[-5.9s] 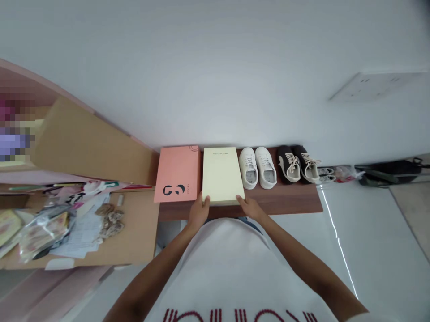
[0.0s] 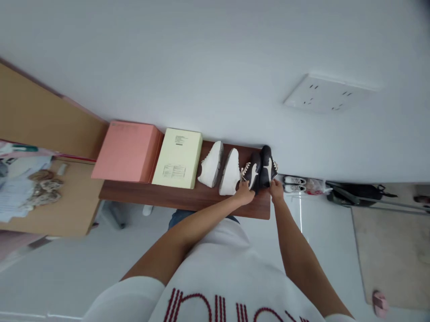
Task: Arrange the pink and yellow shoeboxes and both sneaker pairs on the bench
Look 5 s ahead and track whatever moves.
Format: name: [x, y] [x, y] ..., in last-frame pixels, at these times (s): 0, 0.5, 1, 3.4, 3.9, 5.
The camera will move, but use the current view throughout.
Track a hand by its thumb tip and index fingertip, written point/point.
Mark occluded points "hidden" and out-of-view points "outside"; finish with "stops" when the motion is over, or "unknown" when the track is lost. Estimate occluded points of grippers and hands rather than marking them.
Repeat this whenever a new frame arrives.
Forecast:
pink shoebox: [128, 152] [128, 152] [128, 152] [126, 159] [119, 159] [120, 156]
left hand: [252, 193]/[248, 184] [168, 198]/[172, 195] [112, 194]/[122, 190] [94, 160]/[114, 165] [88, 167]/[106, 170] [105, 164]/[121, 168]

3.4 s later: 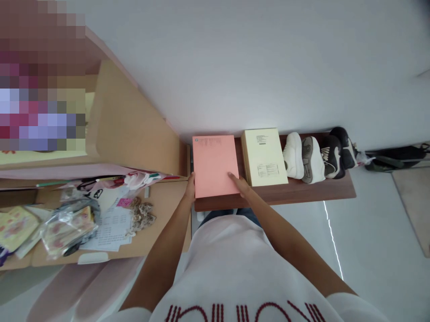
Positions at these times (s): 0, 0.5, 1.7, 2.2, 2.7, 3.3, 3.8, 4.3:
pink shoebox: [216, 165] [215, 167] [221, 163] [226, 164] [216, 164] stops
left hand: [194, 172]/[205, 174] [195, 180]/[202, 180] [205, 174]/[214, 175] unknown

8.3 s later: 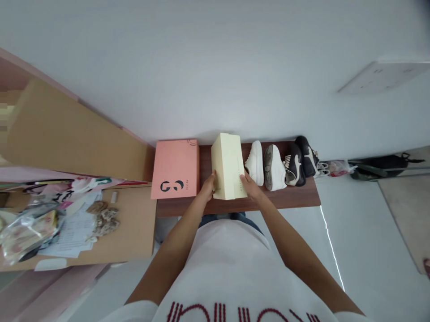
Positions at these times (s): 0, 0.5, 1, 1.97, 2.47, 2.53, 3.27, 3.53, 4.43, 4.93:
pale yellow shoebox: [228, 166] [230, 165] [226, 166] [222, 167] stops
white sneaker, right foot: [274, 168] [274, 168] [274, 168] [274, 168] [274, 168] [274, 168] [273, 167] [273, 167] [272, 164] [269, 160]
left hand: [213, 173]/[215, 171] [218, 175]/[219, 177] [213, 177]/[208, 172] [212, 179]/[205, 172] [212, 176]/[205, 168] [215, 174]/[208, 166] [257, 182]/[251, 173] [257, 183]/[255, 179] stops
right hand: [239, 174]/[237, 167] [245, 173]/[246, 166] [240, 174]/[238, 170] [233, 178]/[233, 173] unknown

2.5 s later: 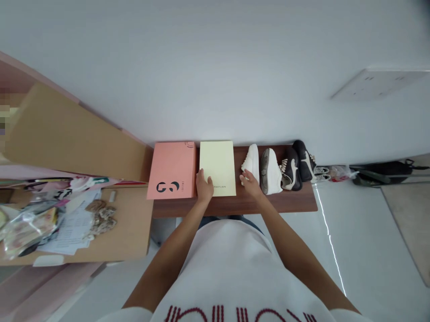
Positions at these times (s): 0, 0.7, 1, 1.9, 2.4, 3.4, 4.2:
white sneaker, right foot: [271, 172] [270, 171] [270, 171] [269, 167] [266, 164] stops
left hand: [210, 177]/[204, 168] [253, 186]/[247, 176] [253, 186]/[251, 182] [254, 186]/[252, 183] [253, 184]/[252, 182] [259, 182]/[254, 178] [291, 191]/[287, 185]
right hand: [240, 176]/[244, 170] [274, 191]/[277, 185] [270, 193]/[274, 189] [268, 187]/[270, 186] [265, 183]/[266, 183] [265, 182]/[265, 180] [307, 176]/[311, 171]

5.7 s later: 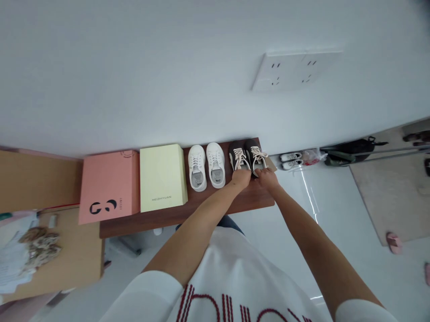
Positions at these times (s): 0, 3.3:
dark sneaker with cream laces, left foot: [239, 159] [204, 178]
dark sneaker with cream laces, right foot: [256, 157] [215, 178]
left hand: [247, 178]/[248, 177] [87, 216]/[94, 211]

